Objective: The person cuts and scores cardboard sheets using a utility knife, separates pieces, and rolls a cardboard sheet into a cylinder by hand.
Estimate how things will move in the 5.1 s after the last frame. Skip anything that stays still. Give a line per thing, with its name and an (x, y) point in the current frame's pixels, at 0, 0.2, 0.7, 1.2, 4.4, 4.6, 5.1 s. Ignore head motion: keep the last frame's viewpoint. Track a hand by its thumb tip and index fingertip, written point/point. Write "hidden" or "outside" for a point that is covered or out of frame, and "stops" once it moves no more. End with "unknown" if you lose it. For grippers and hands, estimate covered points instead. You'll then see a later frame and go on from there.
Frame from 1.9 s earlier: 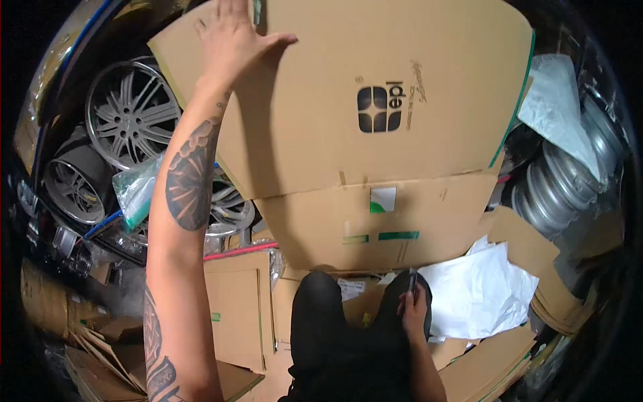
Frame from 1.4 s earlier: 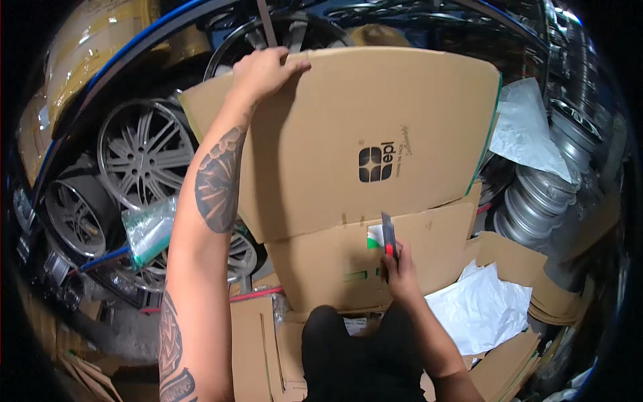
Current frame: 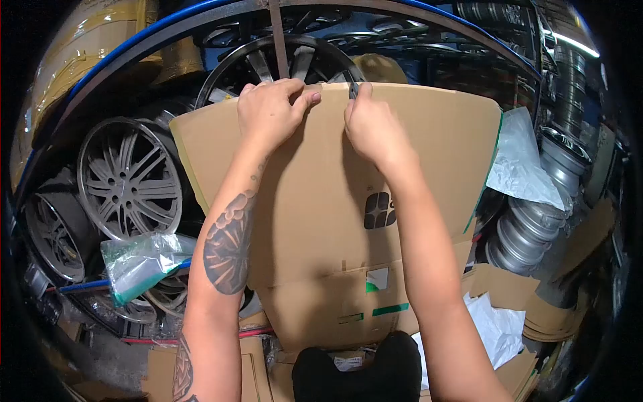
red and black utility knife: (353, 92) (352, 98) (354, 149) (354, 197) (431, 312) (462, 298) (367, 151)
large cardboard sheet with epl logo: (352, 206) (341, 204) (330, 195) (335, 205) (343, 227) (346, 214) (339, 215)
small rectangular cardboard strip: hidden hidden hidden hidden hidden (494, 319) (484, 340)
left hand: (319, 98)/(298, 95) (318, 98)/(302, 94) (315, 99)/(301, 93) (317, 100)/(304, 96) (324, 98)/(302, 97) (332, 99)/(303, 95) (321, 114)/(286, 109)
right hand: (351, 101)/(365, 97) (353, 112)/(363, 109) (351, 162)/(364, 156) (352, 208)/(361, 205) (442, 314)/(447, 310) (458, 307)/(465, 292) (361, 160)/(369, 159)

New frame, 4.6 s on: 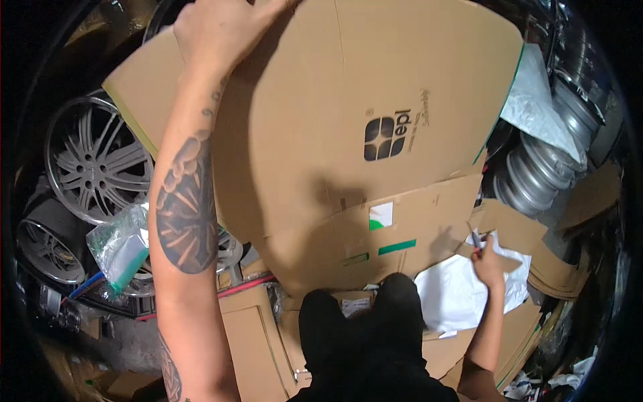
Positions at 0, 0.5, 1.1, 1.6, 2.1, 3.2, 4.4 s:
red and black utility knife: (477, 243) (366, 54) outside (351, 184) (359, 197) (365, 262) (451, 259)
large cardboard sheet with epl logo: (342, 146) (331, 147) (330, 149) (345, 162) (344, 162) (352, 179) (425, 175)
small rectangular cardboard strip: (502, 261) (491, 283) stops
left hand: outside (288, 10)/(240, 17) (295, 13)/(246, 11) (272, 16)/(230, 13) (227, 233)/(215, 219) (213, 251)/(219, 245) (279, 273)/(258, 241)
right hand: (473, 253)/(481, 236) (358, 65)/(370, 65) (340, 13)/(360, 16) (347, 185)/(359, 182) (357, 207)/(367, 202) (361, 267)/(370, 262) (442, 241)/(439, 239)

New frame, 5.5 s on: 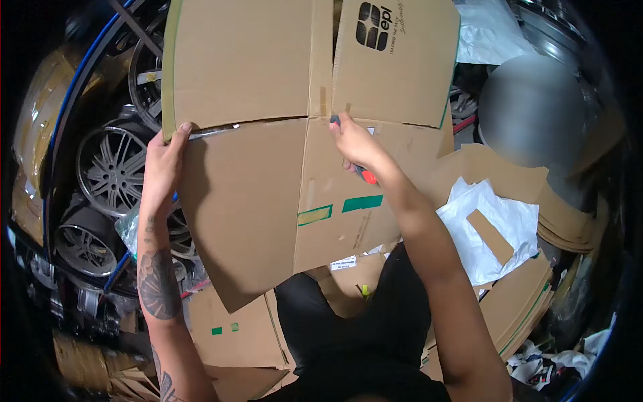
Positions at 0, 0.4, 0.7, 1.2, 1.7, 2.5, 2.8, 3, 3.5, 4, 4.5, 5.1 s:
red and black utility knife: (352, 153) (352, 153) (353, 156) (319, 216) (313, 257) (324, 283) (316, 255) (310, 263) (334, 276) (347, 254) (328, 79) outside
large cardboard sheet with epl logo: (347, 106) (342, 109) (345, 113) (334, 116) (317, 145) (403, 137) (403, 137) (403, 137) (403, 137) (403, 137) (403, 137) (398, 123)
plain cardboard panel with yellowish tape edge: hidden hidden hidden hidden hidden (184, 197) (163, 209) (158, 214) (155, 292) (188, 346) (224, 382) (242, 372)
left hand: (190, 121)/(197, 121) (189, 116)/(199, 124) (191, 113)/(198, 117) (186, 122)/(192, 122) (182, 124)/(186, 124) (115, 197)/(122, 193) (105, 240)/(113, 233) (108, 255)/(114, 244) (125, 319)/(129, 315) (153, 363)/(159, 362) (208, 401)/(216, 400) (224, 392)/(223, 393)
right hand: (332, 124)/(338, 128) (331, 124)/(336, 128) (333, 126)/(339, 131) (316, 217)/(321, 213) (309, 258)/(316, 256) (323, 290)/(331, 289) (314, 263)/(322, 262) (307, 267)/(315, 266) (328, 275)/(336, 272) (341, 256)/(345, 252) (325, 87)/(325, 80) outside

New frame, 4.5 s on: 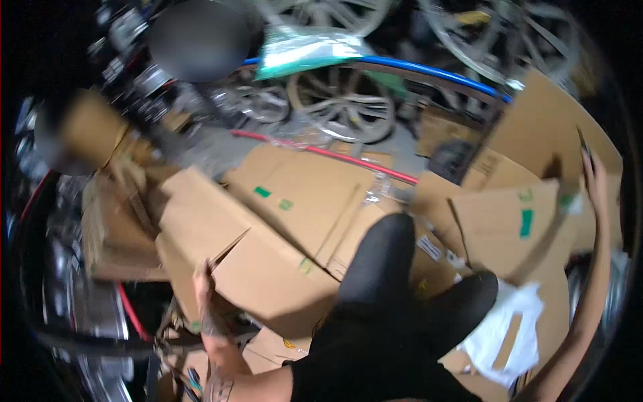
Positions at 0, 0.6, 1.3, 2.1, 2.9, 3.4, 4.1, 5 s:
red and black utility knife: (587, 156) hidden (488, 306) (484, 299) (486, 299) (511, 329) (498, 353) (519, 328)
large cardboard sheet with epl logo: (548, 216) (572, 222) (583, 218) (566, 226) (518, 169) (536, 175) (544, 182) (536, 154)
plain cardboard panel with yellowish tape edge: (241, 256) (257, 254) (235, 215) stops
small rectangular cardboard strip: (507, 342) (507, 342) (507, 342) (507, 342) (507, 342) (507, 342) (510, 340) (540, 314)
left hand: (203, 260)/(211, 262) (223, 257)/(220, 256) (505, 225)/(503, 225) (507, 203)/(507, 189) (449, 167)/(445, 158) (459, 151)/(453, 136) (450, 157)/(446, 142) (457, 156)/(453, 145)

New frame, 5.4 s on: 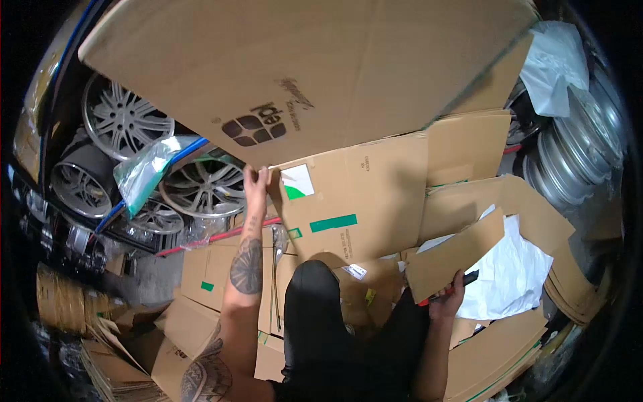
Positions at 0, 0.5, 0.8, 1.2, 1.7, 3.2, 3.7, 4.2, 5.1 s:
red and black utility knife: (450, 287) (425, 283) (420, 280) (415, 280) (419, 275) (309, 16) stops
large cardboard sheet with epl logo: (337, 121) (325, 94) (331, 96) (349, 110) (342, 103) (338, 88) (340, 90) (354, 94) (357, 91)
small rectangular cardboard strip: (455, 256) (425, 250) (421, 243) (409, 243) (414, 239) (282, 2) (283, 1) outside outside
left hand: (264, 167)/(258, 160) (232, 111)/(230, 102) (238, 104)/(240, 97) (263, 113)/(256, 112) (243, 73)/(251, 69) (246, 76)/(259, 80) stops
right hand: (462, 272)/(455, 276) (429, 263)/(425, 270) (423, 261)/(422, 269) (413, 262)/(412, 269) (415, 260)/(414, 266) (324, 15)/(272, 10) (320, 17)/(273, 7) (312, 26)/(279, 8) (311, 26)/(282, 7)

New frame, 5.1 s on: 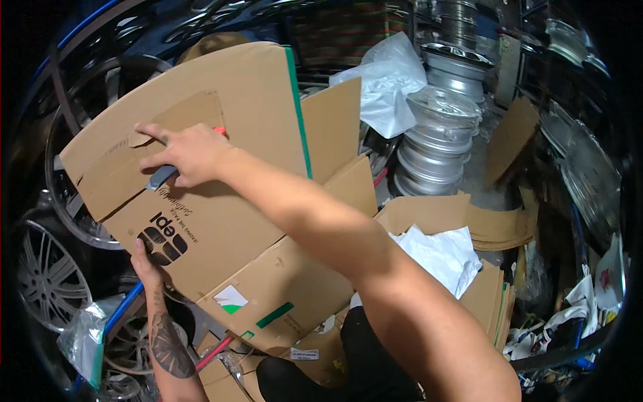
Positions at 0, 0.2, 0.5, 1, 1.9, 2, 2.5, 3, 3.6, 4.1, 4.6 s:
red and black utility knife: (173, 169) (171, 167) (159, 186) (228, 143) (190, 196) (190, 195) (193, 197) (193, 198) (187, 194) (240, 96) (168, 188)
large cardboard sheet with epl logo: (231, 216) (224, 221) (214, 221) (215, 221) (220, 222) (216, 230) (210, 229) (203, 239) (211, 230) (210, 228) (216, 227)
small rectangular cardboard strip: (151, 153) (146, 157) (136, 170) (197, 83) (153, 175) (152, 177) (158, 183) (158, 185) (154, 178) (188, 13) (139, 142)
left hand: (137, 240)/(149, 233) (138, 239)/(149, 234) (138, 240)/(151, 240) (137, 240)/(150, 240) (140, 241)/(151, 243) (139, 242)/(150, 244) (132, 249)/(145, 249) (135, 242)/(146, 236) (138, 240)/(155, 237) (142, 241)/(152, 238) (139, 237)/(128, 226)
right hand: (179, 183)/(151, 169) (171, 179)/(135, 156) (169, 191)/(122, 155) (209, 113)/(222, 122) (194, 185)/(163, 176) (194, 186)/(162, 178) (196, 186)/(164, 184) (190, 192)/(161, 189) (184, 183)/(155, 185) (200, 79)/(210, 96) (146, 162)/(153, 168)

